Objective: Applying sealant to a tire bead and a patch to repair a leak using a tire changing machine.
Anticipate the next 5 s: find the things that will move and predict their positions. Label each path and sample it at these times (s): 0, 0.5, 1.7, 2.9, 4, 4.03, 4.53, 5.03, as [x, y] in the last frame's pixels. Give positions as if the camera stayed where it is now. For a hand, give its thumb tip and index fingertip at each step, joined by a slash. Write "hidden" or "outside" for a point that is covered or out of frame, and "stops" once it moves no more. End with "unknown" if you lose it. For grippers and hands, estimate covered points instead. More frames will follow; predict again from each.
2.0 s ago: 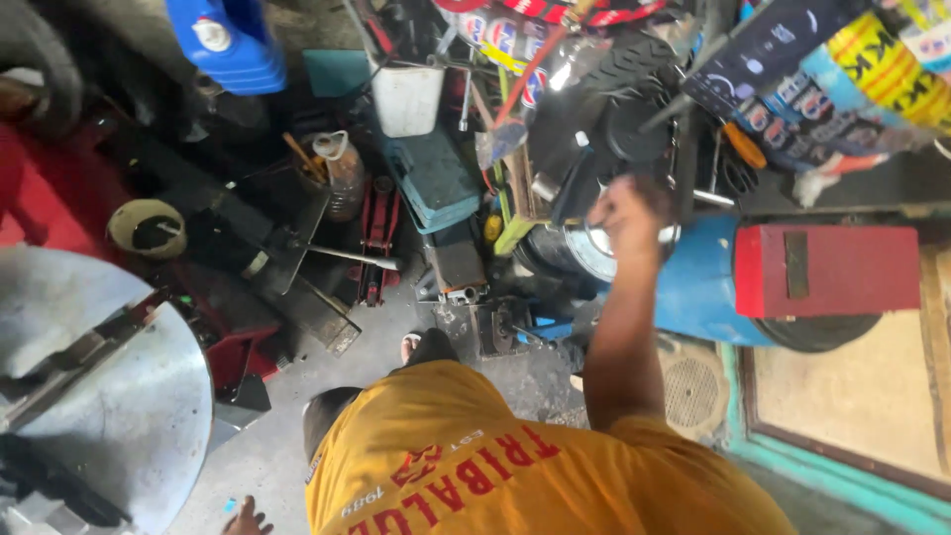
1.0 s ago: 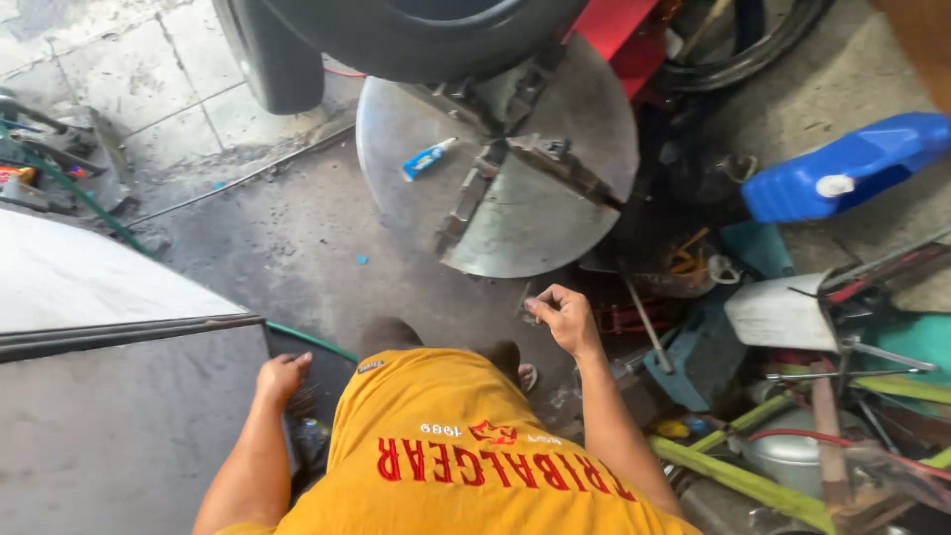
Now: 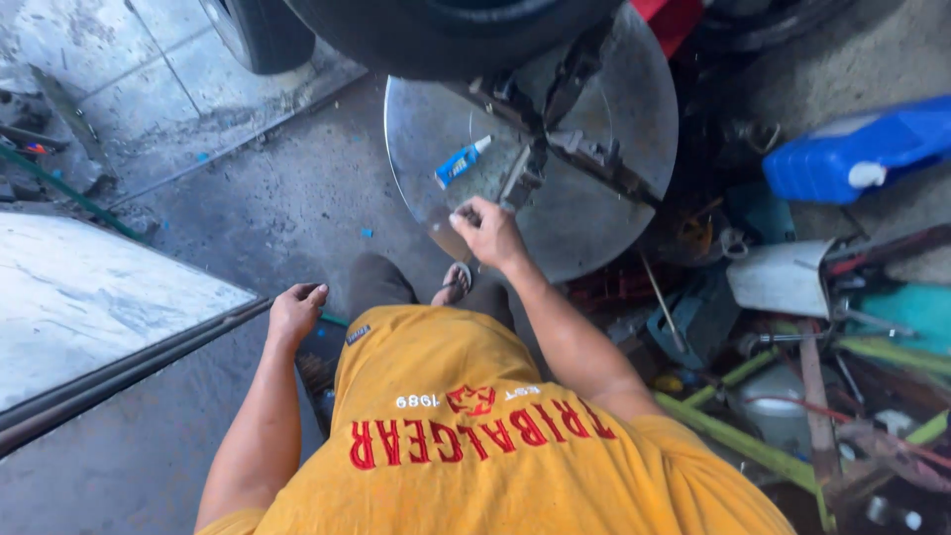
small thin metal tool: [465, 217] [417, 179] [406, 193] [609, 417] [680, 288] [671, 283] [503, 242] [473, 228]
left hand: [326, 285]/[317, 286] [256, 199]/[253, 204] [199, 31]/[289, 84] [628, 287]/[605, 286] [538, 295]/[522, 286] [530, 296]/[513, 286] [380, 263]/[379, 253] [340, 116]/[321, 91]
right hand: [457, 220]/[459, 218] [407, 181]/[411, 188] [405, 191]/[406, 202] [612, 409]/[602, 409] [671, 284]/[665, 287] [662, 281]/[657, 283] [501, 230]/[502, 238] [465, 216]/[468, 228]

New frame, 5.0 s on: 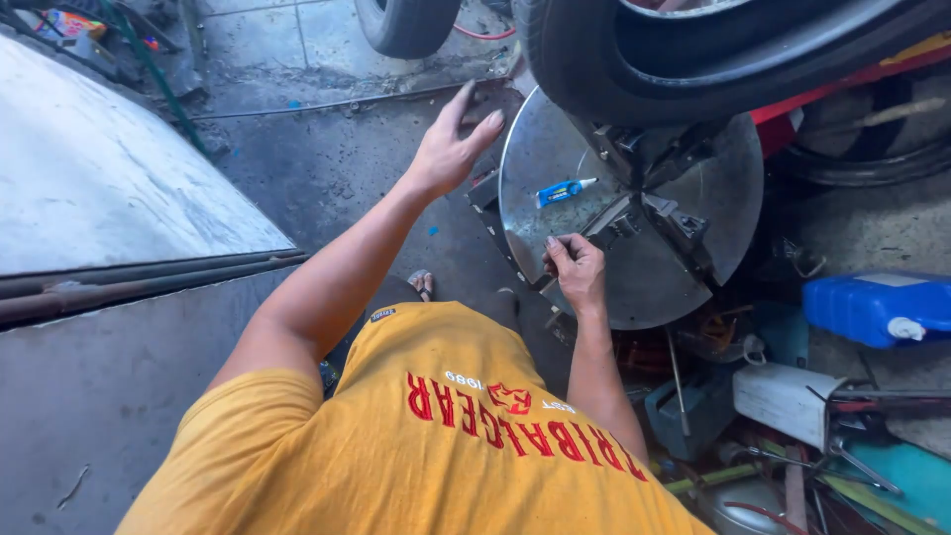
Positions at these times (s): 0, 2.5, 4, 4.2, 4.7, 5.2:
black car tire: [713, 53] hidden hidden [179, 69] outside outside
left hand: [500, 116]/[476, 88] [289, 241]/[280, 240] [99, 205]/[121, 200] outside/[62, 104] outside outside

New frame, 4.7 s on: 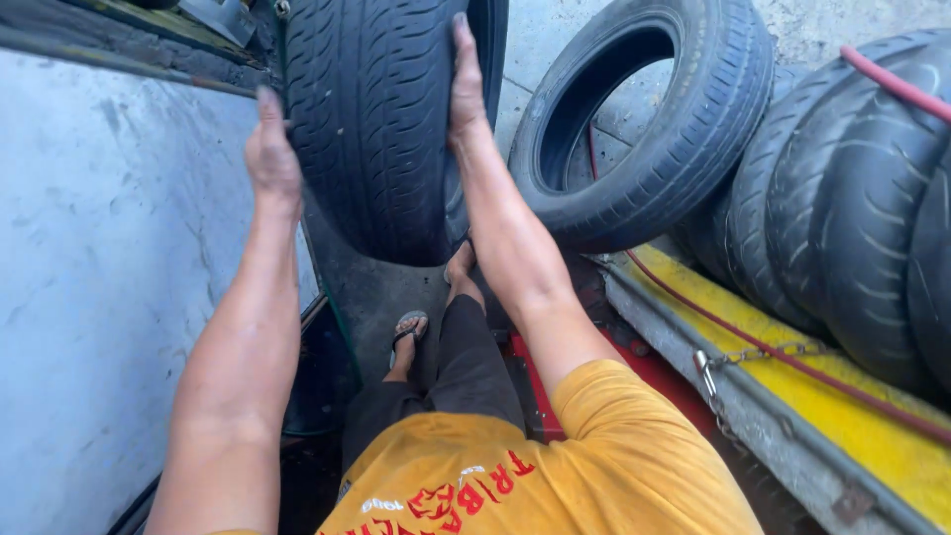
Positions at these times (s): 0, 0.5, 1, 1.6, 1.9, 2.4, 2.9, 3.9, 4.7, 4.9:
black car tire: [389, 122] [527, 58] [553, 88] [552, 97] [545, 128] [512, 153] stops
left hand: [267, 102]/[297, 122] [502, 105]/[466, 97] [560, 139]/[518, 117] [557, 162]/[523, 128] [474, 191]/[446, 166] [320, 295]/[298, 299] [319, 286]/[306, 283] [323, 255]/[315, 247] [357, 271]/[343, 255] [388, 303]/[374, 279]
right hand: [466, 33]/[417, 30] [586, 48]/[581, 58] [631, 77]/[628, 108] [570, 142]/[616, 135] [568, 145]/[618, 136] [551, 266]/[559, 260] [547, 327]/[555, 327] [483, 422]/[495, 419] [464, 463]/[474, 457] [449, 496]/[456, 488]

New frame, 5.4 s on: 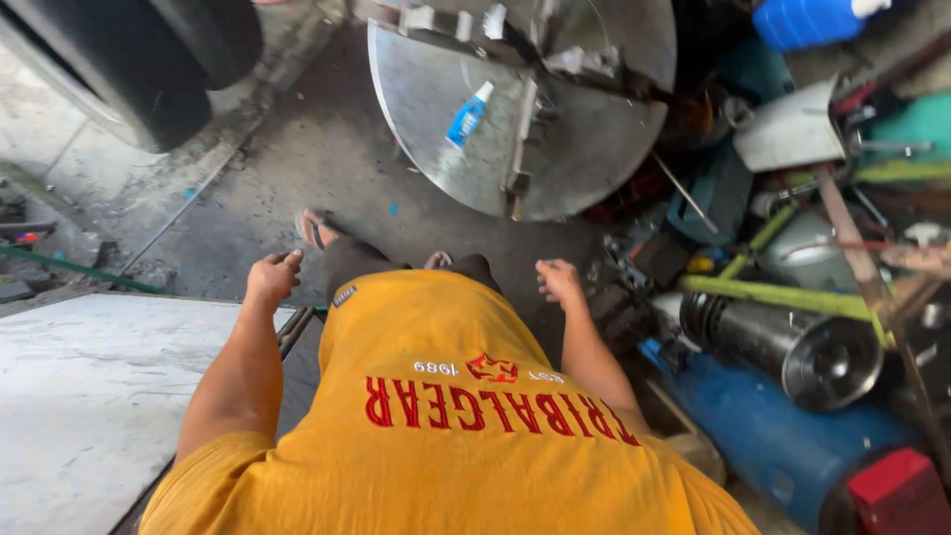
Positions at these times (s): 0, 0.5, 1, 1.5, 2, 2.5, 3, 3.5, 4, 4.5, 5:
blue sealant tube: [467, 119] [467, 119] [467, 109] [508, 98] [512, 74] [520, 73] [517, 65] [518, 71] [498, 87] [475, 103] [460, 87]
white pointed nozzle cap: [484, 92] [484, 92] [479, 95] [524, 76] [539, 55] [552, 58] [555, 40] [550, 51] [533, 66] [511, 80] [538, 60]
left hand: [301, 250]/[287, 259] [442, 128]/[426, 110] [478, 128]/[458, 102] [527, 102]/[506, 84] [539, 75]/[521, 52] [546, 81]/[531, 60] [541, 71]/[528, 34] [532, 84]/[528, 54] [523, 95]/[515, 59] [506, 109]/[500, 77] [485, 94]/[476, 72]
right hand: [536, 268]/[541, 271] [565, 205]/[567, 204] [557, 193]/[559, 190] [599, 108]/[597, 98] [558, 73]/[556, 51] [543, 71]/[542, 51] [539, 49]/[546, 47] [534, 44]/[540, 57] [531, 66]/[535, 52] [502, 79]/[513, 63] [524, 64]/[527, 50]

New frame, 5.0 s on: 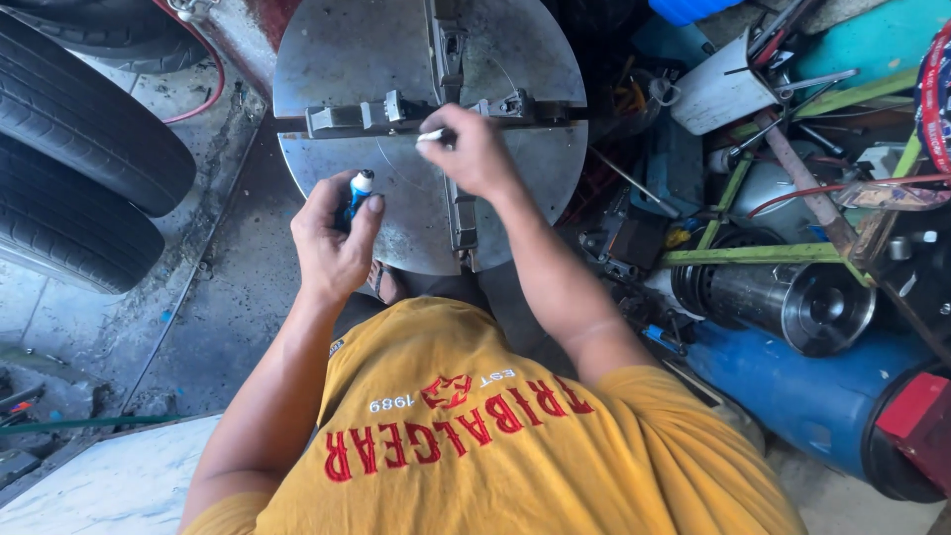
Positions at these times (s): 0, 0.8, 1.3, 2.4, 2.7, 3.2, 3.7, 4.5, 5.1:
blue sealant tube: [357, 196] [401, 241] [578, 194] [793, 231] [814, 227] [765, 235] [727, 256] [582, 284] [548, 290]
white pointed nozzle cap: [431, 137] [425, 150] stops
short white tube cap: hidden hidden hidden hidden [913, 224] [925, 233] [767, 240] [609, 274] [571, 287]
small thin metal tool: hidden hidden [703, 276] [941, 299] hidden hidden hidden hidden hidden
left hand: [380, 198]/[366, 179] [412, 250]/[394, 231] [582, 207]/[582, 188] [802, 240]/[791, 220] [819, 234]/[813, 213] [781, 239]/[769, 217] [742, 265]/[738, 240] [600, 286]/[585, 259] [567, 295]/[550, 268]
right hand: [420, 142]/[419, 128] [410, 174]/[409, 155] [690, 273]/[697, 268] [937, 291]/[945, 287] [922, 227]/[930, 226] [912, 234]/[934, 226] [759, 247]/[766, 231] [609, 278]/[610, 265] [569, 298]/[571, 277]

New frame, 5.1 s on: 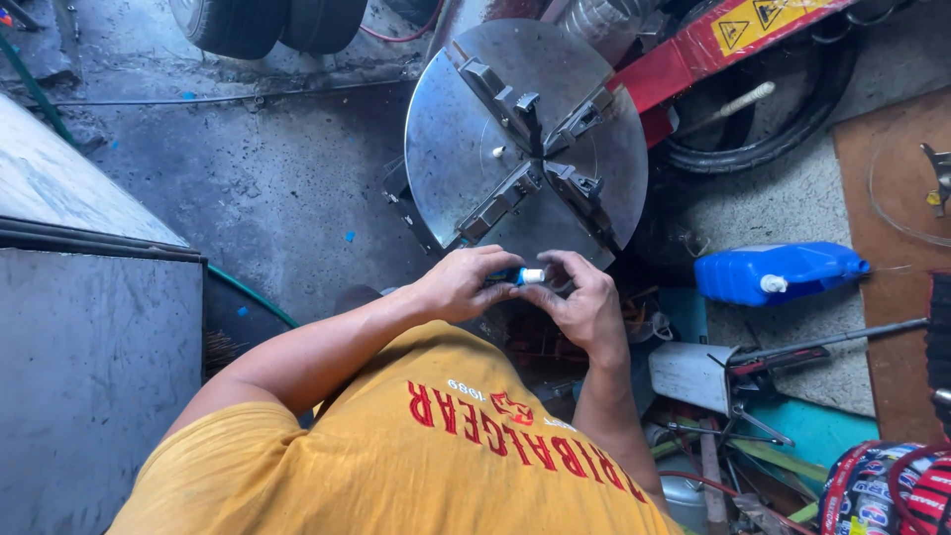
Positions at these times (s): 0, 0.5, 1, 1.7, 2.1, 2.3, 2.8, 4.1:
blue sealant tube: [508, 276] [516, 279] [516, 282] [520, 279] [536, 283] [704, 301] outside [787, 345]
short white tube cap: [533, 275] [538, 277] [542, 278] [562, 281] [572, 282] [751, 337] outside [792, 365]
left hand: [519, 289]/[525, 264] [526, 290]/[532, 270] [530, 296]/[531, 285] [530, 292]/[512, 290] [539, 310]/[529, 289] [523, 312]/[526, 278] [517, 302]/[520, 281] [474, 298]/[446, 288]
right hand: [526, 278]/[539, 271] [532, 277]/[544, 285] [535, 274]/[539, 280] [538, 267]/[538, 288] [574, 287]/[569, 290] [724, 339]/[728, 330] outside [789, 361]/[798, 357]

